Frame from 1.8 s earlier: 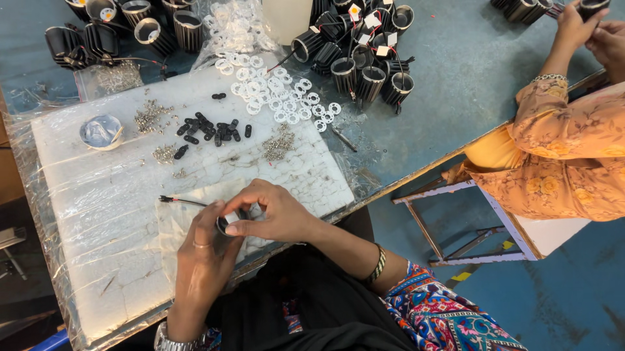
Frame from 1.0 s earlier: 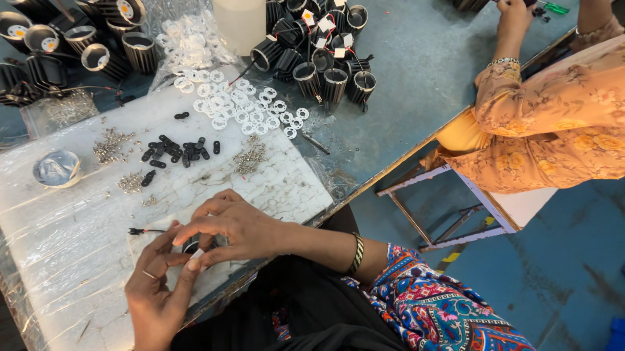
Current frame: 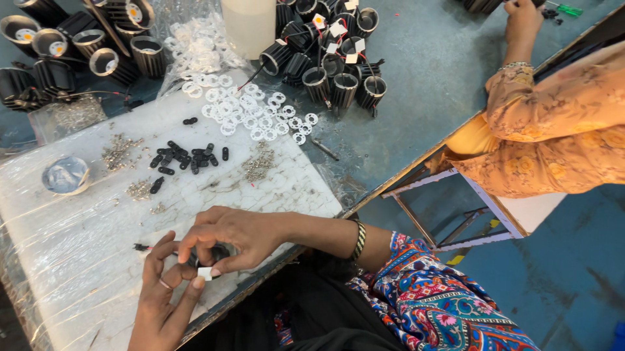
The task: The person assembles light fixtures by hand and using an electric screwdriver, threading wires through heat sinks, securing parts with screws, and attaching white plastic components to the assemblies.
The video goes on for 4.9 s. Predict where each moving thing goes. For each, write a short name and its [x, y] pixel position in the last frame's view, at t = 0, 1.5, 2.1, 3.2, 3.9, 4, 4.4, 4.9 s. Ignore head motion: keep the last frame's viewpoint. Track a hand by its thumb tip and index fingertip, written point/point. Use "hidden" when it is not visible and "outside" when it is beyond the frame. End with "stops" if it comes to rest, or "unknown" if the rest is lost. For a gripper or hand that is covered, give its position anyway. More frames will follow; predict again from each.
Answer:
black heat sink with wired LED chip: [205, 257] [203, 232] [215, 246] [211, 220] stops
left hand: [203, 280]/[203, 277] [204, 250]/[196, 237] [207, 253]/[205, 241] [214, 229]/[211, 223] stops
right hand: [212, 277]/[185, 257] [227, 225]/[198, 234] [227, 233]/[211, 227] [301, 101]/[299, 96] [265, 114]/[271, 103] [263, 115]/[266, 102] [249, 120]/[243, 104] [250, 118]/[255, 102]

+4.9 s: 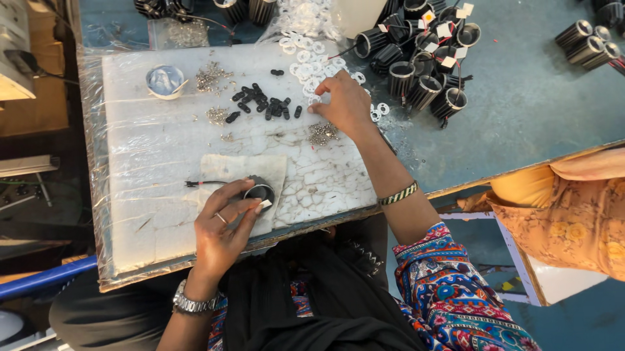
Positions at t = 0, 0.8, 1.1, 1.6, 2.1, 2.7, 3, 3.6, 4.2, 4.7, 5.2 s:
black heat sink with wired LED chip: [258, 194] [264, 199] [266, 200] [265, 199] [265, 202] [265, 203] [263, 201] [268, 202] [262, 207] stops
white plastic ring holder: [314, 101] [266, 176] [268, 181] [266, 185] [267, 186] [270, 186] [266, 189] [272, 193] [280, 202] [284, 207] [283, 207]
left hand: [259, 207]/[257, 199] [262, 197]/[255, 192] [262, 197]/[255, 193] [262, 194]/[255, 194] [261, 193]/[254, 193] [271, 196]/[260, 188] [262, 193]/[259, 192] [273, 199]/[265, 199] [277, 216]/[270, 195] [278, 218]/[278, 207] [272, 219]/[276, 208]
right hand: [310, 110]/[319, 96] [272, 173]/[270, 169] [273, 179]/[270, 173] [272, 179]/[271, 174] [272, 191]/[273, 178] [276, 191]/[275, 178] [271, 199]/[268, 179] [277, 199]/[269, 185] [285, 201]/[277, 192] [287, 203]/[281, 203] [287, 202]/[284, 209]

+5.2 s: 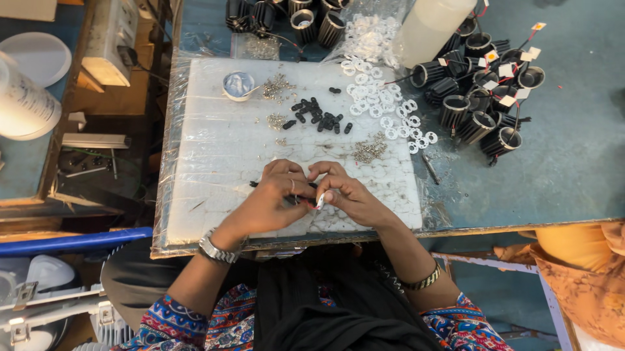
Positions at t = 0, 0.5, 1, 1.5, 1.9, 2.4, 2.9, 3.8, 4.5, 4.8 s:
white plastic ring holder: [320, 201] [318, 200] [318, 206] [319, 204] [316, 194] [310, 196] [307, 200] [312, 215] [317, 215] [320, 217]
left hand: [308, 210]/[314, 200] [310, 203]/[309, 197] [311, 214]/[313, 202] [310, 209]/[308, 201] [307, 198]/[306, 193] [304, 198]/[302, 193] [306, 202]/[303, 201] [306, 216]/[304, 213] [310, 210]/[310, 208] [313, 218]/[311, 217]
right hand: [325, 196]/[320, 204] [324, 197]/[317, 205] [325, 204]/[317, 211] [327, 200]/[318, 206] [324, 189]/[311, 196] [313, 201]/[308, 190] [312, 205]/[310, 195] [319, 214]/[313, 207] [323, 212]/[316, 208] [330, 215]/[322, 210]

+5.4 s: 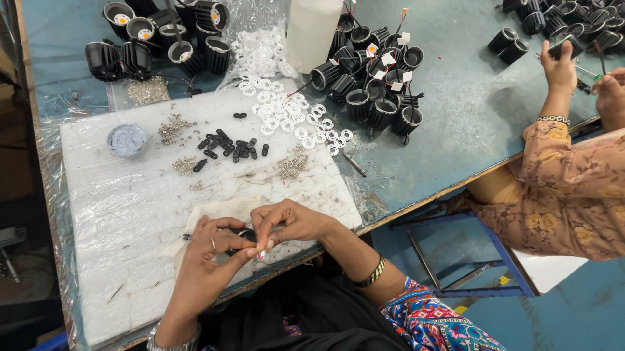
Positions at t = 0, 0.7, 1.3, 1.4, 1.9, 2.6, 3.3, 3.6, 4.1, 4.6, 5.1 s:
black heat sink with wired LED chip: [244, 239] [245, 245] [234, 239] [234, 240] [230, 237] [227, 245] [225, 251] stops
white plastic ring holder: [262, 253] [264, 262] [254, 254] [253, 257] [245, 250] [219, 234] [206, 233] [207, 234] [202, 222] [208, 224] [207, 222]
left hand: [254, 253]/[253, 248] [258, 266]/[251, 258] [248, 257]/[247, 249] [247, 261]/[246, 253] [242, 255]/[239, 253] [216, 238]/[219, 235] [203, 239]/[207, 235] [204, 239]/[209, 236] [197, 233]/[202, 229] stops
right hand: [270, 250]/[261, 246] [272, 258]/[264, 254] [259, 252]/[252, 250] [259, 254]/[252, 253] [248, 255]/[236, 247] [222, 252]/[205, 223] [202, 238]/[196, 233] [206, 237]/[198, 230] [165, 145]/[146, 131] [150, 134]/[153, 133] [143, 145]/[147, 144]

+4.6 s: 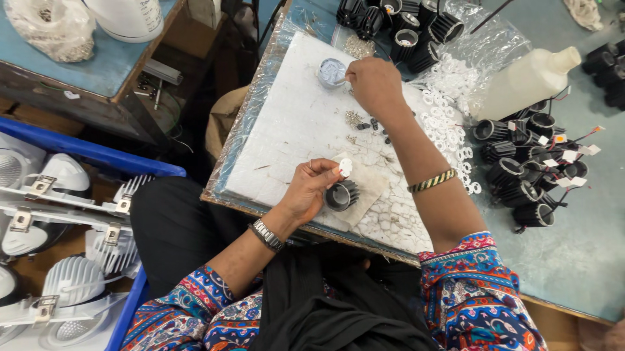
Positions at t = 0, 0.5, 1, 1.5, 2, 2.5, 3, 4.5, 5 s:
black heat sink with wired LED chip: [342, 195] [340, 193] [340, 197] [351, 187] [346, 183] [345, 184] [346, 186] [346, 196] [347, 194]
white plastic ring holder: [345, 168] [345, 166] [343, 163] [362, 137] [355, 133] [351, 132] [343, 134] [347, 149] [347, 147]
thin paste applicator stick: [341, 81] [337, 81] [341, 84] [344, 88] [358, 81] [353, 81] [352, 84] [358, 80] [360, 76]
left hand: [336, 172]/[340, 170] [337, 170]/[339, 168] [337, 165]/[336, 171] [351, 141]/[347, 150] [350, 133]/[345, 140] [344, 134]/[338, 144] [338, 139]/[332, 149] [340, 152]/[335, 162] [341, 150]/[335, 161]
right hand: [349, 76]/[349, 77] [344, 80]/[345, 82] [350, 84]/[349, 82] [353, 92]/[352, 87] [363, 88]/[364, 81] [358, 92]/[358, 82] [357, 93]/[357, 84] [363, 89]/[364, 80] [365, 87]/[365, 79]

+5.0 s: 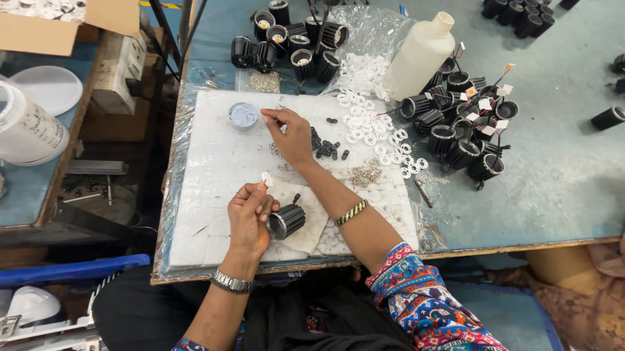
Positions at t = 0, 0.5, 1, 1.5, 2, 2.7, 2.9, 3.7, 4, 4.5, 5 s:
black heat sink with wired LED chip: [285, 221] [285, 223] [282, 220] [281, 219] [282, 224] [279, 224] [279, 226] [274, 231] [274, 230] [280, 226] [281, 228]
white plastic ring holder: [267, 179] [266, 181] [263, 180] [256, 178] [259, 184] [253, 189] [255, 189] [258, 191] stops
thin paste applicator stick: [255, 111] [256, 114] [254, 109] [258, 108] [262, 94] [280, 191] [269, 189] [261, 202] [262, 201] [269, 193] [266, 189]
left hand: [262, 184]/[260, 197] [260, 186]/[260, 196] [257, 185]/[257, 192] [252, 186]/[253, 189] [255, 190]/[255, 194] [251, 198]/[249, 197] [251, 197]/[253, 197] [253, 198]/[258, 197] stops
right hand: [265, 118]/[263, 111] [265, 121]/[263, 113] [264, 116]/[262, 109] [265, 114]/[263, 104] [270, 105]/[268, 96] [290, 189]/[288, 180] [283, 196]/[282, 186] [270, 209]/[265, 201] [272, 211]/[268, 203] [283, 199]/[280, 191] [281, 194]/[280, 185]

